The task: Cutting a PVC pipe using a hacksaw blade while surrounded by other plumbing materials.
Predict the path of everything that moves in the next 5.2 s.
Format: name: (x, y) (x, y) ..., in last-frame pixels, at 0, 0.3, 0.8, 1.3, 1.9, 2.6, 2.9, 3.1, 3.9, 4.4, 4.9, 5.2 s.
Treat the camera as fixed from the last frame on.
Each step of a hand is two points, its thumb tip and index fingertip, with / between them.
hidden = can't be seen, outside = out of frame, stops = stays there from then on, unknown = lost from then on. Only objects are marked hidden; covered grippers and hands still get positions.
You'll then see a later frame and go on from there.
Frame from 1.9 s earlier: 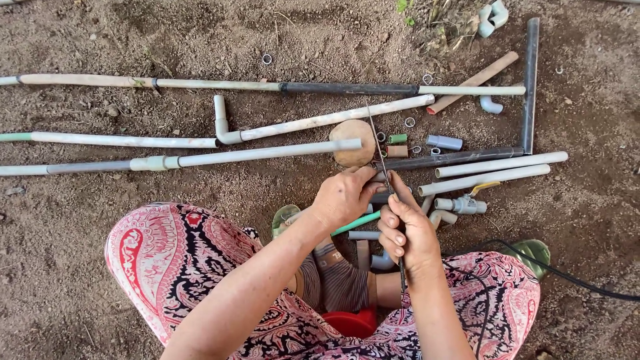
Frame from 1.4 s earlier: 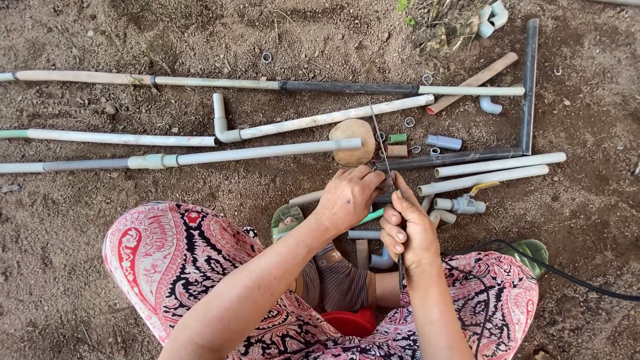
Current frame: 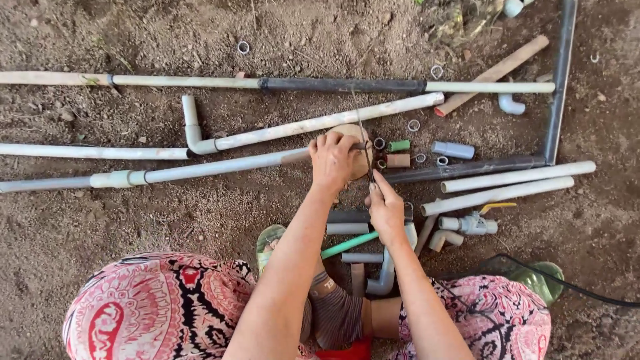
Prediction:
hacksaw blade with black handle: (370, 168) (366, 169) (366, 178) (360, 173) (360, 172) (409, 189) (465, 211) (506, 209) (541, 218) (542, 221) (533, 222) (487, 206)
short thin brown pipe: (326, 152) (323, 149) (323, 163) (321, 161) (322, 163) (323, 163) (324, 162) (320, 172) (346, 203) (342, 198) stops
left hand: (355, 154)/(355, 143) (350, 153)/(350, 143) (352, 155)/(349, 148) (352, 154)/(349, 148) (351, 155)/(348, 149) (357, 155)/(353, 148) (356, 155)/(353, 148) (354, 167)/(353, 159) (392, 211)/(396, 200) (422, 281)/(437, 242) (381, 210)/(392, 173) (380, 222)/(392, 181)
right hand: (375, 188)/(375, 175) (370, 185)/(370, 172) (371, 192)/(371, 179) (365, 197)/(368, 182) (363, 194)/(368, 176) (401, 203)/(413, 188) (445, 218)/(460, 208) (491, 228)/(507, 218) (511, 226)/(521, 227) (507, 228)/(523, 229) (506, 240)/(526, 235) (457, 229)/(477, 214)

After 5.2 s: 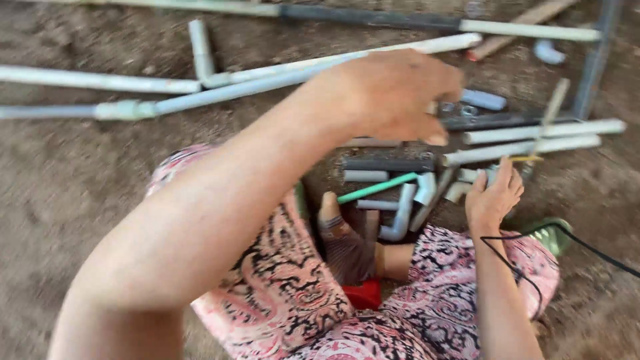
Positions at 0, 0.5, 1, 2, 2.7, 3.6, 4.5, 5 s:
stained white PVC pipe: (355, 60) (355, 60) (355, 60) (355, 60) (355, 60) (359, 61) outside outside
gray elbow with short pipe stub: (206, 70) (206, 70) (206, 70) (206, 70) (206, 70) (206, 70) (435, 36) outside
left hand: (438, 140)/(452, 100) (410, 136)/(422, 98) (413, 125)/(427, 60) (399, 121)/(412, 88) (389, 98)/(378, 72) (404, 112)/(429, 83) outside (346, 9)/outside
right hand: (481, 175)/(504, 160) (398, 177)/(398, 161) (362, 103)/(371, 84) (345, 109)/(359, 99) (397, 120)/(405, 123) (368, 83)/(395, 61) (351, 103)/(364, 87) (558, 109)/(501, 77)

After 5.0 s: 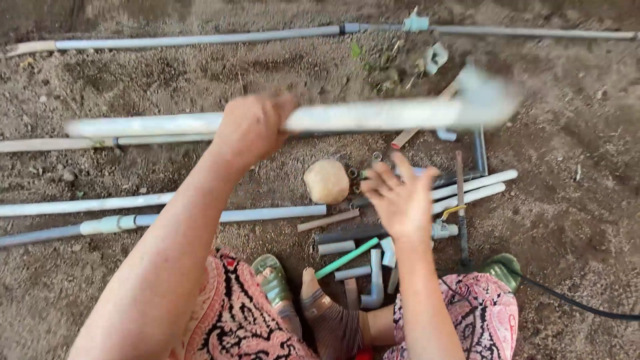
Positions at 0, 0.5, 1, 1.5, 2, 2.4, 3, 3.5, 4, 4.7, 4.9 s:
long gray-blue pipe with coupler: (108, 225) (108, 225) (108, 225) (108, 225) (108, 225) (108, 225) (108, 225) (108, 225) (103, 228) (75, 248) (66, 254)
stained white PVC pipe: (270, 120) (253, 113) (263, 150) (238, 144) (239, 150) (251, 145) (309, 147) (306, 164) (296, 107) (327, 181) (334, 199)
gray elbow with short pipe stub: (487, 100) (449, 195) (458, 201) (438, 206) (444, 203) (466, 215) (456, 212) stops
left hand: (289, 131)/(287, 112) (290, 132)/(302, 133) (293, 172)/(289, 164) (283, 175)/(277, 160) (278, 166)/(278, 161) (269, 158)/(271, 157) (321, 166)/(313, 139) (332, 164)/(337, 150) (326, 130)/(307, 100) unknown
right hand: (430, 168)/(397, 155) (484, 161)/(444, 156) (468, 168)/(462, 145) (440, 173)/(439, 149) (450, 171)/(446, 162) (491, 208)/(488, 214) (356, 204)/(356, 204) (313, 218)/(312, 208) (310, 218)/(312, 208) (292, 211)/(302, 183) (312, 202)/(319, 191)

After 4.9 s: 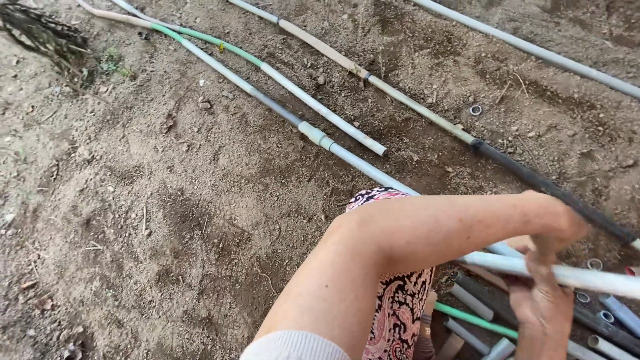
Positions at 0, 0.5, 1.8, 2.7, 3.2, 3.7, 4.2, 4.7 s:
stained white PVC pipe: (590, 280) outside outside outside outside stops
left hand: (559, 281)/(572, 243) (505, 267)/(518, 254) (492, 257)/(502, 245) (625, 359)/(638, 324) outside outside (621, 321)/outside outside
right hand: (525, 254)/(541, 250) (569, 277)/(573, 274) (626, 302)/(615, 302) (559, 284)/(538, 290) (551, 289)/(534, 300) outside outside outside

